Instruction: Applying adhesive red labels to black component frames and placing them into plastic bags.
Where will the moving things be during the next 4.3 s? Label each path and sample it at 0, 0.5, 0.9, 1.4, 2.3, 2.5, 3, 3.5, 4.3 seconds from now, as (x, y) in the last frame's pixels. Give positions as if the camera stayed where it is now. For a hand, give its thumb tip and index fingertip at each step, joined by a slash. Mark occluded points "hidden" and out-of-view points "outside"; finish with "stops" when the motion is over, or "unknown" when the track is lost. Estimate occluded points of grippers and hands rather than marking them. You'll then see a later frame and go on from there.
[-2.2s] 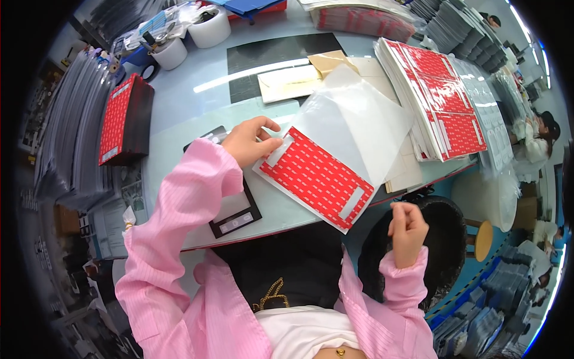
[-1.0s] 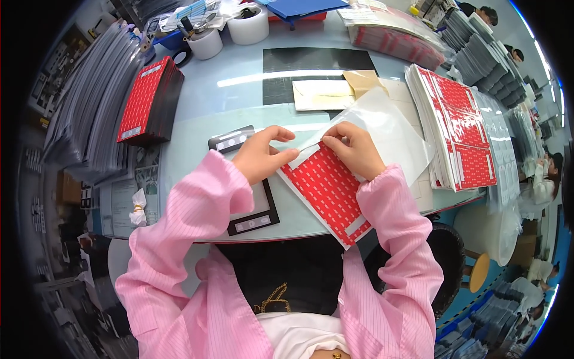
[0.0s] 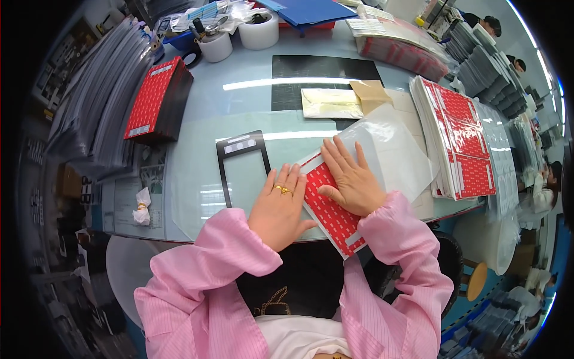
translucent backing sheet with red label: (363, 175) (362, 177) (364, 171) (367, 176) outside outside (295, 2) stops
translucent backing sheet with red labels: (462, 135) (462, 135) (462, 135) (462, 135) (462, 135) (462, 135) (462, 135) (459, 143) (481, 199)
left hand: (312, 222)/(303, 175) (326, 244)/(319, 196) (345, 296)/(356, 261) (233, 226)/(237, 213) (197, 209)/(198, 203) (199, 204)/(196, 196) (194, 204)/(195, 197) (196, 200)/(196, 195) (321, 208)/(325, 162)
right hand: (318, 189)/(325, 144) (329, 207)/(338, 160) (332, 204)/(339, 163) (382, 242)/(373, 248) outside outside (282, 16)/(282, 30) (493, 189)/(497, 198) (515, 262)/(516, 251)

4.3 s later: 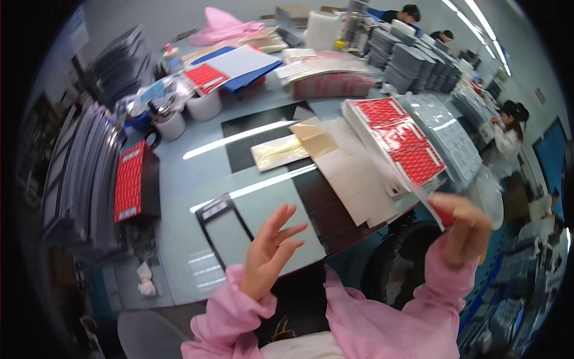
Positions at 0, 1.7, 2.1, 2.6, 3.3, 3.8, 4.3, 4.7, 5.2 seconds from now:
translucent backing sheet with red labels: (413, 184) (382, 223) (399, 150) (404, 139) (412, 145) stops
red adhesive label with grey border: hidden (339, 272) (316, 237) (306, 257) (304, 218) (290, 258) (298, 255) (297, 258) (305, 256)
red adhesive label with grey border: hidden (390, 225) (417, 156) (409, 148) (414, 145) stops
left hand: (290, 240)/(283, 204) (329, 310)/(340, 316) (302, 311)/(288, 315) (295, 251)/(299, 243) (304, 347)/(304, 306) (227, 237)/(270, 208) (232, 232)/(273, 205) (232, 233)/(273, 207) (227, 241)/(269, 214)
right hand: (467, 216)/(464, 207) (423, 159)/(422, 163) (446, 141)/(442, 140) (420, 136)/(417, 127) (335, 217)/(325, 212) (332, 297)/(319, 297) (331, 300)/(320, 301) (330, 300)/(320, 301) (339, 292)/(338, 292)

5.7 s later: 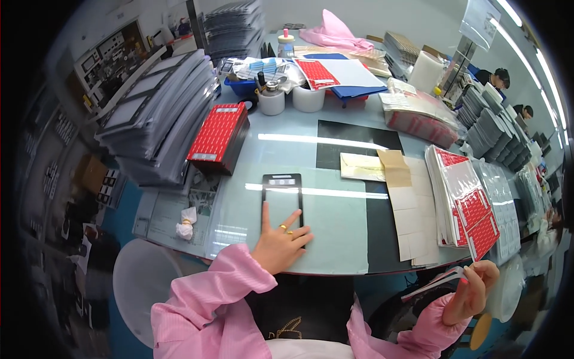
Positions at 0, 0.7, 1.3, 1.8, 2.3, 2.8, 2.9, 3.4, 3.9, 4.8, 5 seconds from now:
translucent backing sheet with red label: (339, 74) (338, 76) (395, 166) (362, 216) (350, 225) (339, 217) stops
red adhesive label with grey border: (435, 284) (468, 260) (474, 266) (459, 270) (432, 241) (380, 205) (378, 206) (355, 212) (353, 221) stops
black component frame: (283, 211) (271, 199) (262, 191) stops
left hand: (303, 252)/(309, 238) (316, 89)/(312, 96) (369, 221)/(371, 225) (356, 289)/(366, 270) (344, 284)/(354, 273) (335, 239)/(325, 212) (330, 238)/(324, 213) (314, 226)/(309, 202) (314, 227)/(309, 204) stops
right hand: (462, 279)/(466, 270) (496, 273)/(498, 265) (504, 279)/(505, 274) (497, 275)/(498, 269) (477, 243)/(477, 234) (430, 202)/(428, 191) (427, 195)/(423, 185) (394, 203)/(394, 196) (392, 213)/(393, 207) stops

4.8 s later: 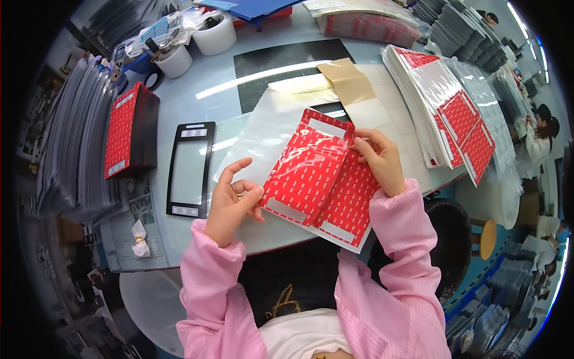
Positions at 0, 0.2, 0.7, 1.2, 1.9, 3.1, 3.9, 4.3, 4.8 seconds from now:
translucent backing sheet with red label: (294, 166) (294, 166) (294, 166) (294, 167) (296, 164) (319, 151) (261, 146) stops
translucent backing sheet with red labels: (457, 117) (457, 117) (457, 117) (457, 117) (457, 117) (458, 116) (366, 161) (336, 166) (355, 168)
red adhesive label with grey border: (308, 167) (309, 167) (310, 166) (310, 164) (309, 154) (309, 144) (300, 145) stops
red adhesive label with grey border: (458, 117) (458, 117) (458, 117) (458, 117) (458, 117) (452, 116) (362, 169) (321, 165) (309, 175)
left hand: (261, 189)/(250, 163) (263, 192)/(251, 164) (263, 190)/(250, 162) (276, 204)/(266, 174) (310, 227)/(312, 198) (308, 212)/(311, 182) (288, 191)/(327, 166) (292, 193)/(308, 185) (275, 197)/(297, 180)
right hand: (358, 140)/(354, 132) (359, 142)/(354, 135) (360, 142)/(356, 135) (358, 145)/(354, 138) (364, 146)/(361, 134) (494, 154)/(498, 159) (370, 236)/(370, 231) (363, 212)/(359, 208) (412, 173)/(407, 168)

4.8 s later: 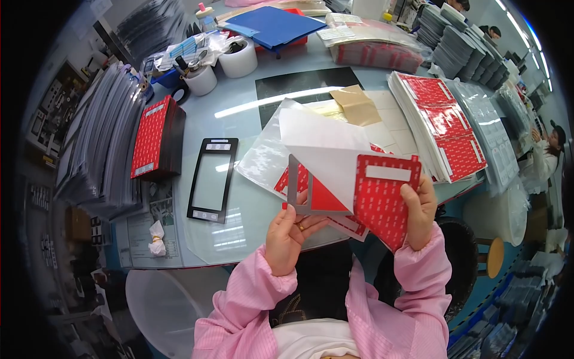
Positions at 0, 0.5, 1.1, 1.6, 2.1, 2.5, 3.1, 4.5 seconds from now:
translucent backing sheet with red label: (274, 157) (274, 157) (274, 157) (274, 157) (274, 157) (301, 161) (324, 136) (237, 31)
translucent backing sheet with red labels: (354, 175) (387, 159) (463, 140) (447, 135) stops
red adhesive label with grey border: (311, 158) (311, 158) (311, 158) (311, 158) (311, 158) (307, 161) (336, 142) (232, 31)
red adhesive label with grey border: (318, 188) (324, 194) (304, 211) (303, 212) (298, 215) (282, 232) (277, 242) (195, 160)
left hand: (288, 205)/(308, 192) (272, 212)/(289, 193) (254, 228)/(266, 209) (254, 229)/(268, 210) (251, 233)/(267, 214) (231, 250)/(247, 231) (231, 262)/(257, 242) (195, 186)/(218, 149)
right hand: (408, 184)/(404, 181) (464, 173)/(460, 162) (504, 175)/(500, 173) (487, 199)/(481, 200) (375, 233)/(368, 241) (369, 228)/(367, 233) (432, 138)/(431, 130) (245, 205)/(229, 196)

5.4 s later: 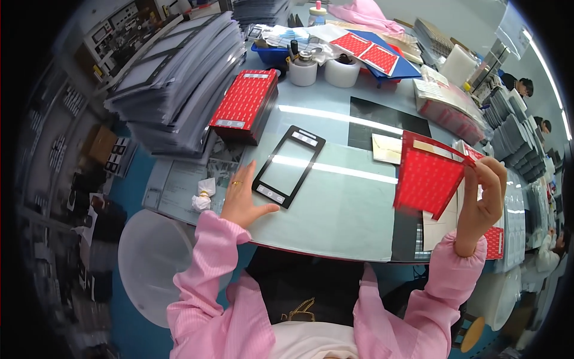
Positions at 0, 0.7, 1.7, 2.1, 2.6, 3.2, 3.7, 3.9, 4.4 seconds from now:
red adhesive label with grey border: (429, 175) (431, 184) (438, 183) (454, 194) (475, 244) (454, 212) (449, 204) (450, 204) (416, 188)
black component frame: (289, 166) (299, 167) (340, 194) (354, 203) stops
pale yellow plastic packet: (389, 149) (389, 149) (389, 149) (389, 149) (402, 148) (258, 179) (258, 179) (258, 179) hidden
left hand: (275, 207)/(252, 161) (287, 203)/(275, 167) unknown
right hand: (465, 168)/(470, 164) (471, 183)/(476, 173) (474, 189)/(479, 180) (492, 197)/(496, 188) (509, 246)/(508, 239) (495, 211)/(495, 202) (495, 205)/(493, 196) (489, 203)/(487, 194) (453, 184)/(456, 176)

